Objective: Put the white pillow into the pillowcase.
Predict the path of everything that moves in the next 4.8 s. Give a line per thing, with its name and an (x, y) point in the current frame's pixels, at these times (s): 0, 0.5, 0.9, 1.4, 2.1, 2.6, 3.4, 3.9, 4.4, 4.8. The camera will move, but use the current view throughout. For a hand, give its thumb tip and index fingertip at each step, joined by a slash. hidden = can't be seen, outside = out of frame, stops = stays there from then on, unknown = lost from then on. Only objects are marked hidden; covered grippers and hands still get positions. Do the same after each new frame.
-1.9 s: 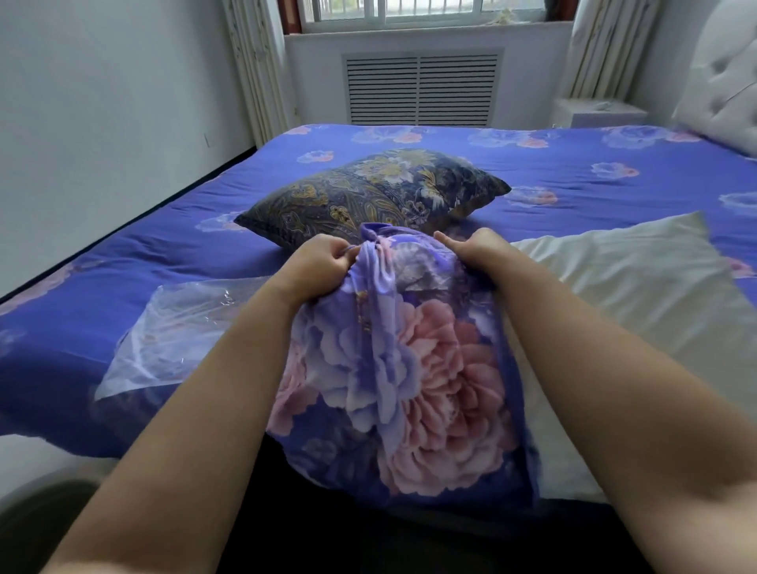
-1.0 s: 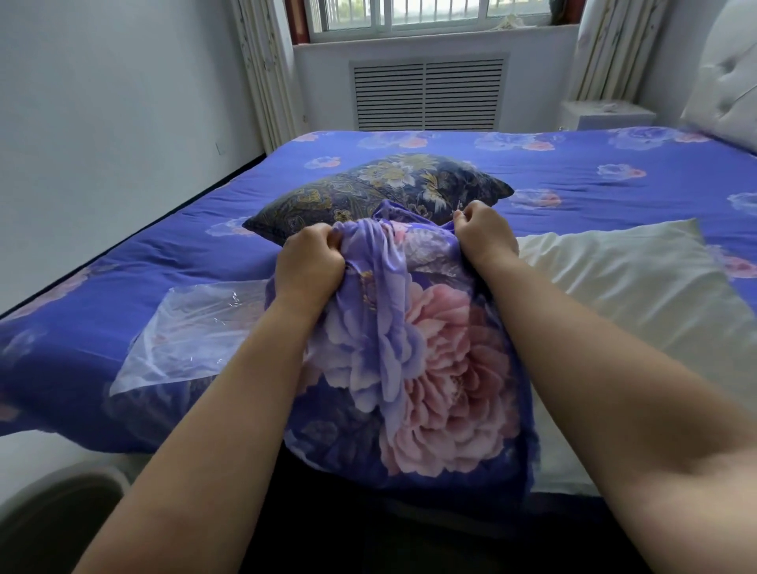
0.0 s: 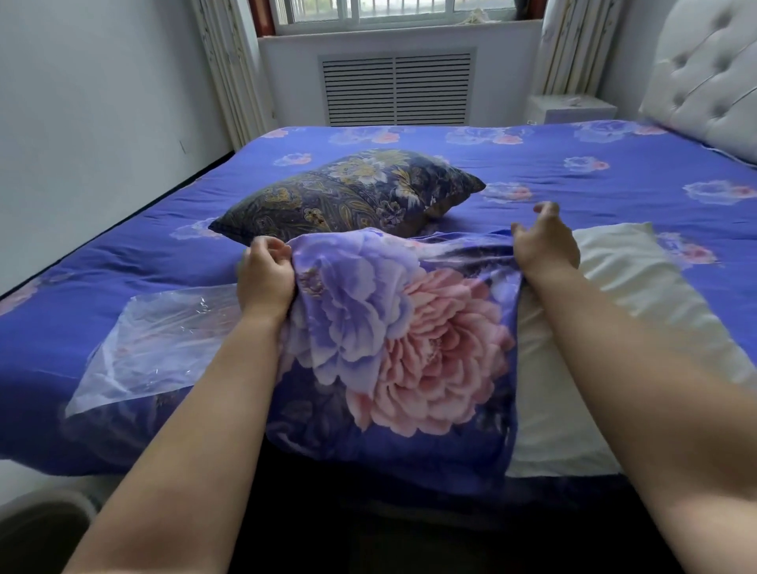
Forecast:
white pillow: (591, 367) (596, 351) (621, 355) (622, 361) (604, 372) (607, 364) (639, 339) (657, 349) (640, 345) (687, 284)
purple floral pillowcase: (396, 349) (388, 342) (389, 347) (389, 352) (374, 315) (373, 318) (418, 318) (395, 318) (403, 339) (420, 323)
left hand: (286, 249)/(278, 249) (304, 275)/(294, 293) (339, 343)/(338, 359) (304, 345)/(293, 353) (313, 264)/(300, 272) (314, 271)/(301, 285) (293, 296)/(298, 289) (281, 279)/(283, 294) (352, 302)/(313, 291) (360, 320)/(354, 333)
right hand: (518, 222)/(538, 211) (428, 323)/(438, 291) (503, 314)/(504, 280) (494, 327)/(511, 339) (395, 417)/(415, 424) (435, 384)/(433, 400) (569, 376)/(585, 370) (507, 305)/(520, 312) (523, 325)/(531, 331) (566, 228)/(569, 240)

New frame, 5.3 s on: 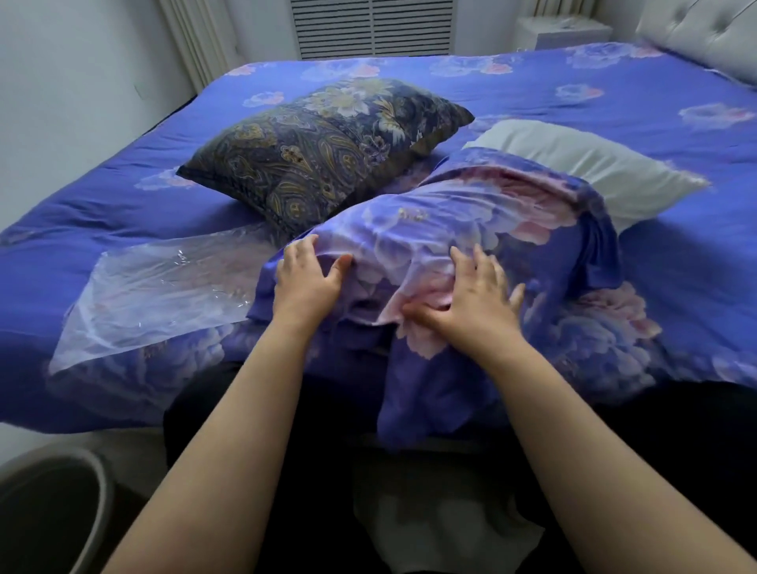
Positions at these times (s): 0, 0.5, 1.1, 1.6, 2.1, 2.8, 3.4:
white pillow: (591, 166) (592, 165) (558, 150) (553, 149) (552, 146) (558, 152) (550, 150)
purple floral pillowcase: (444, 266) (460, 267) (449, 274) (454, 271) (453, 266) (466, 268) (466, 269)
left hand: (343, 257)/(314, 238) (354, 229)/(347, 236) (342, 220)/(334, 231) (369, 209)/(358, 227) (389, 199)/(373, 219) (338, 232)/(313, 240) (329, 249)/(328, 242)
right hand: (402, 305)/(453, 249) (460, 281)/(472, 266) (360, 267)/(381, 236) (416, 194)/(422, 201) (437, 210)/(442, 217) (363, 234)/(395, 216) (338, 251)/(366, 246)

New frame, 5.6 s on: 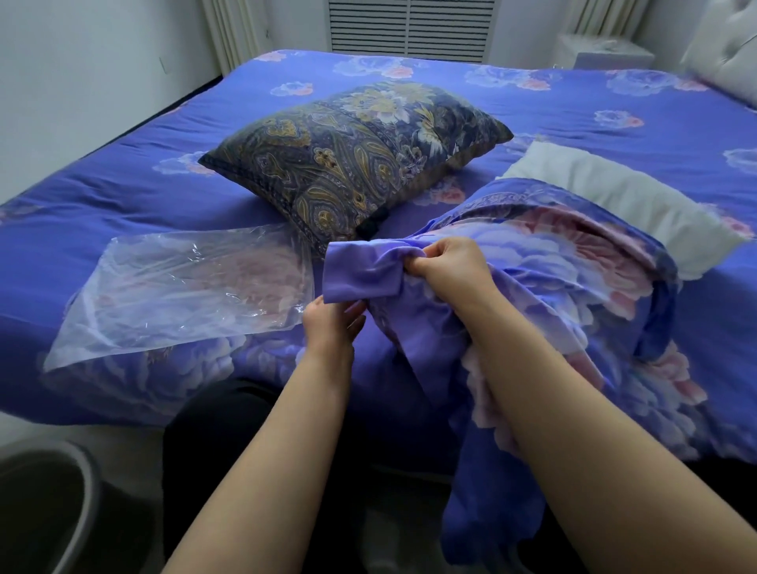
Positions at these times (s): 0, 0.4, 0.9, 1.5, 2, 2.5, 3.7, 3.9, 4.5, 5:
white pillow: (633, 201) (635, 202) (650, 202) (743, 191) outside outside outside outside outside outside
purple floral pillowcase: (520, 314) (519, 308) (508, 314) (470, 227) (420, 235) (420, 242) (451, 236) (438, 229) (451, 231) (450, 229)
left hand: (342, 291)/(351, 289) (387, 241)/(400, 277) (384, 266)/(398, 272) (384, 79)/(377, 80) (297, 137)/(304, 143) (289, 162)/(305, 163) (278, 126)/(252, 138) (345, 97)/(276, 84) (453, 99)/(437, 96) (456, 100)/(442, 95)
right hand: (407, 257)/(424, 280) (395, 270)/(399, 272) (439, 226)/(465, 212) (563, 87)/(542, 116) (552, 70)/(598, 99) (583, 98)/(575, 126) (723, 80)/outside (649, 106)/(694, 112) (638, 120)/(639, 137) (613, 133)/(627, 153)

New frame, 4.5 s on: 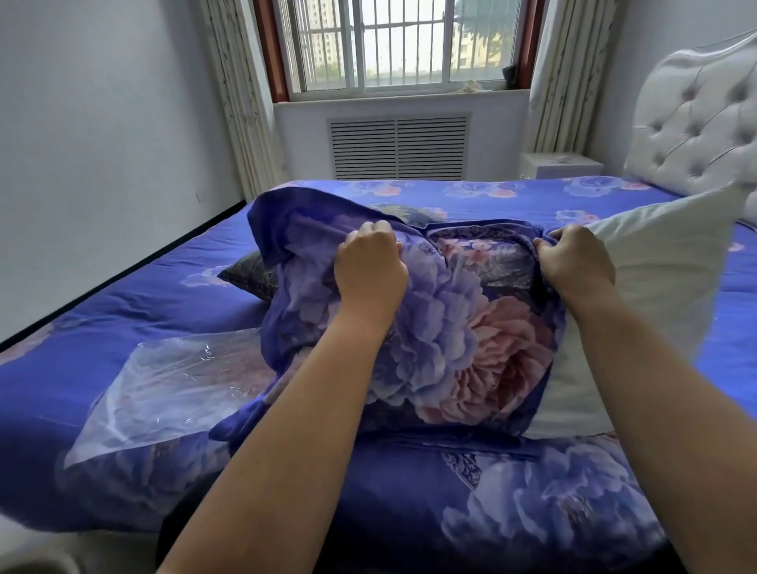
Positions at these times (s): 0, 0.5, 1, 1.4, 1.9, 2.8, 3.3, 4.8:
white pillow: (645, 290) (643, 287) (637, 286) (638, 287) (633, 278) (581, 329) (580, 326) (542, 331)
left hand: (392, 237)/(383, 234) (396, 236)/(388, 232) (325, 254)/(330, 253) (302, 229)/(304, 230) (278, 244)/(282, 263) (304, 337)/(309, 336) (311, 328)/(302, 325) (320, 381)/(313, 379)
right hand: (535, 238)/(542, 248) (521, 247)/(535, 260) (547, 241)/(552, 244) (549, 242)/(556, 246) (545, 212)/(548, 234) (478, 312)/(487, 325) (525, 338)/(521, 355) (364, 382)/(363, 392)

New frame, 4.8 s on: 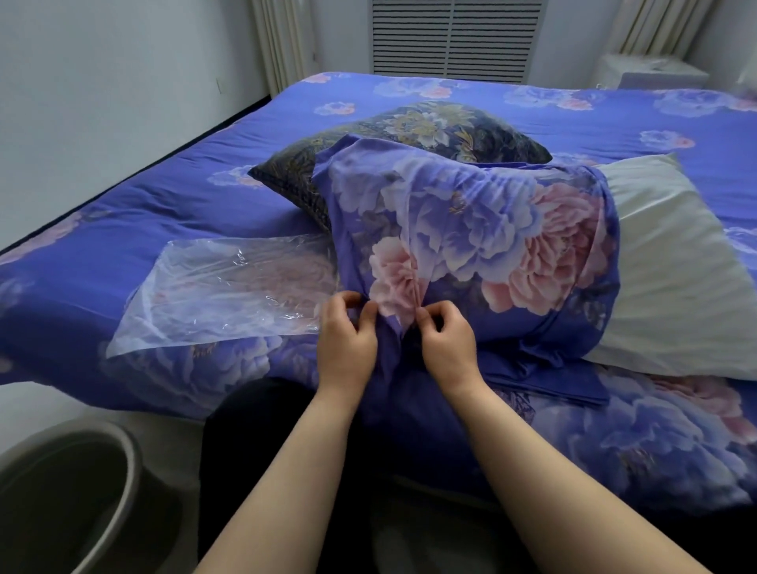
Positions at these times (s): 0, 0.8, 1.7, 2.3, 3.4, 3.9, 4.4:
white pillow: (668, 272) (678, 273) (704, 286) (697, 285) (686, 280) (704, 282) outside
purple floral pillowcase: (467, 260) (470, 251) (478, 260) (476, 262) (470, 263) (476, 261) (485, 247)
left hand: (371, 303)/(363, 299) (385, 276)/(375, 296) (378, 259)/(388, 269) (365, 275)/(386, 281) (352, 283)/(360, 310) (393, 297)/(388, 303) (304, 196)/(313, 184)
right hand: (419, 309)/(418, 319) (410, 321)/(414, 324) (499, 320)/(506, 326) (388, 299)/(427, 270) (410, 307)/(412, 303) (610, 321)/(605, 334) (704, 304)/(683, 314)

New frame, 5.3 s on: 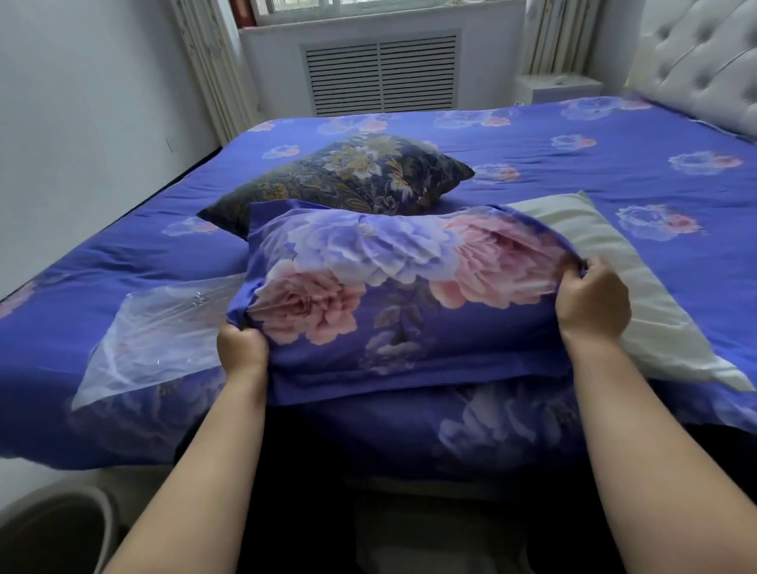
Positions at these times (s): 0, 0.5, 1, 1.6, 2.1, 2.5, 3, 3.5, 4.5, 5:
white pillow: (645, 296) (632, 286) (636, 286) (609, 260) (592, 229) (592, 227) (652, 138) (602, 299) (603, 328) (591, 326)
purple floral pillowcase: (402, 302) (409, 297) (413, 291) (405, 308) (410, 300) (406, 302) (394, 217) (384, 249) (380, 296) (374, 288)
left hand: (245, 317)/(243, 325) (260, 338)/(252, 337) (352, 273)/(335, 250) (373, 269)/(353, 246) (394, 268)/(369, 238) (393, 289)/(361, 232) (392, 147)/(382, 131) (378, 299)/(367, 283) (442, 250)/(437, 267) (426, 281)/(387, 257)
right hand: (578, 259)/(580, 276) (550, 216)/(555, 222) (563, 230)/(564, 230) (483, 236)/(499, 227) (457, 217)/(480, 205) (437, 242)/(460, 244) (425, 120)/(470, 133) (386, 239)/(408, 249) (446, 267)/(437, 266) (487, 265)/(471, 282)

